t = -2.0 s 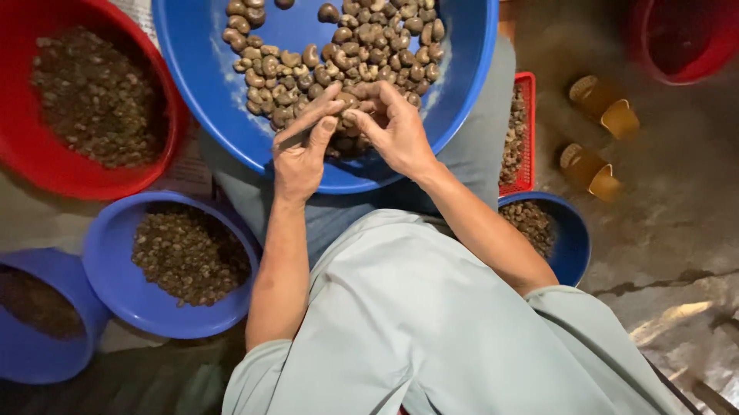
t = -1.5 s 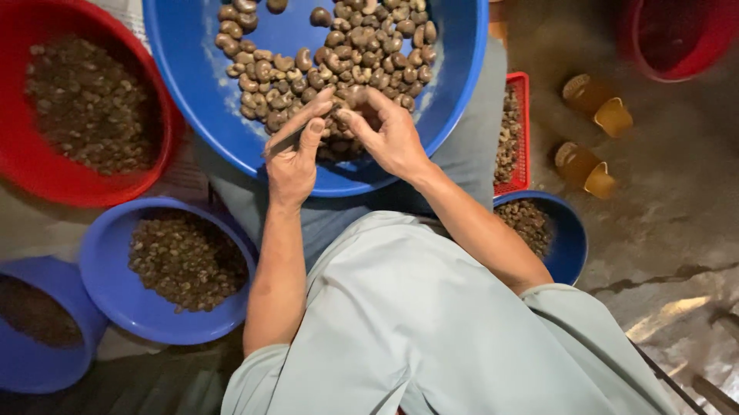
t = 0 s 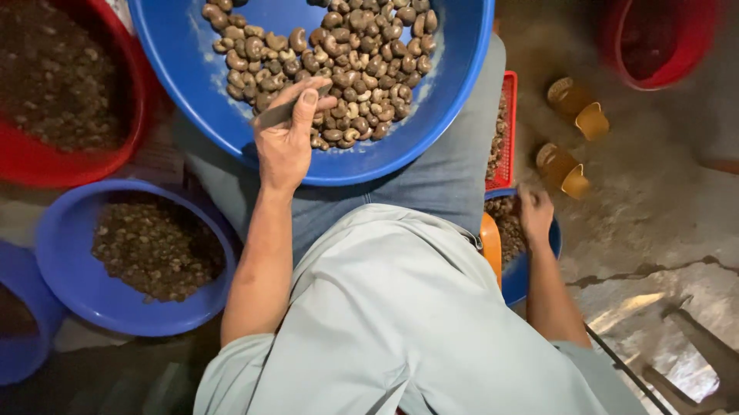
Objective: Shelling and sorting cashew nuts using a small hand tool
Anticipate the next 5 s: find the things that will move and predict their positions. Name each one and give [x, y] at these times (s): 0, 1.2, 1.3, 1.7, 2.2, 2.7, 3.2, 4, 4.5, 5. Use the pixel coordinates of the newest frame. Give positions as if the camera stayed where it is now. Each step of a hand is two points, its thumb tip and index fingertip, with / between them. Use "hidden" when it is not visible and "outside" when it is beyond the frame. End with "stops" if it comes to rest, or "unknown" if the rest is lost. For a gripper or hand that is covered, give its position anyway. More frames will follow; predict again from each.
brown cashew nut: hidden hidden [332, 67] [343, 79] [343, 87] [340, 95] [341, 96] [341, 98] [341, 99] [347, 98]
left hand: [310, 92]/[323, 77] [295, 99]/[305, 78] [301, 98]/[310, 78] [327, 104]/[337, 86] [330, 108]/[342, 92] [318, 102]/[331, 93] stops
right hand: [521, 183]/[524, 196] [335, 65]/[330, 49] [342, 62]/[336, 51] [356, 78]/[340, 62] [350, 102]/[340, 72] [345, 108]/[337, 82] [344, 108]/[340, 86] [344, 105]/[339, 89] [345, 109]/[344, 89] [350, 107]/[343, 87]

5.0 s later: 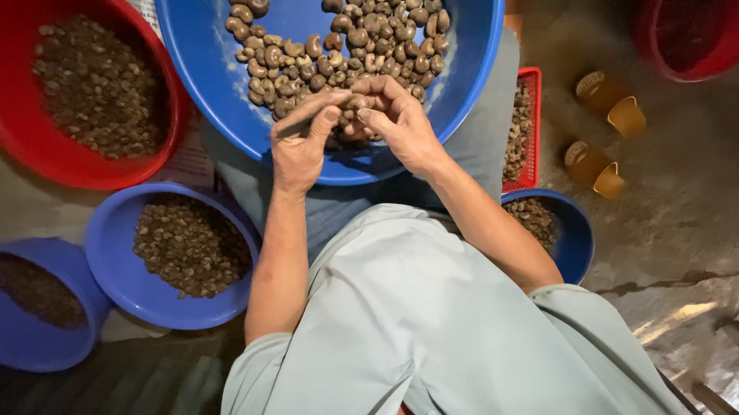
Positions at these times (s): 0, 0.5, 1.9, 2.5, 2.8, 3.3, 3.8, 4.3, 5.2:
brown cashew nut: hidden hidden [362, 66] [348, 87] [346, 92] [345, 99] [350, 103] [347, 103] hidden
right hand: [359, 111]/[353, 92] [534, 140]/[535, 133] [372, 63]/[366, 53] [358, 91]/[351, 75] [353, 101]/[351, 82] [352, 99]/[347, 89] [347, 108]/[352, 84] [352, 104]/[357, 94] [546, 120]/[551, 113]

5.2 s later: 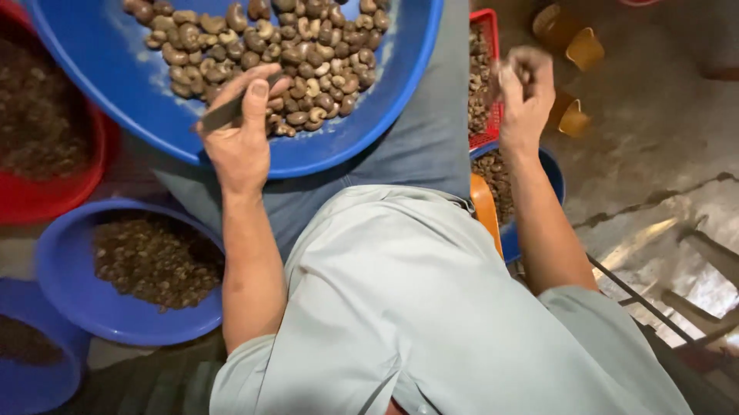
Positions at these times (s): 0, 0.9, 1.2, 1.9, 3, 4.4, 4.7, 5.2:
small dark flat knife: [233, 108] [238, 103] [234, 114] [225, 108] [248, 105] [241, 109] stops
left hand: [260, 86]/[270, 73] [267, 83]/[266, 64] [259, 89]/[264, 74] [247, 75]/[246, 67] [266, 88]/[266, 72] [260, 92]/[270, 77] [258, 96]/[268, 81] [274, 93]/[279, 79]
right hand: [502, 71]/[508, 62] [343, 14]/outside [292, 16]/[283, 6] [276, 69]/[267, 40] [308, 92]/[293, 67] [305, 90]/[299, 57] [316, 73]/[297, 55] [304, 93]/[286, 58]

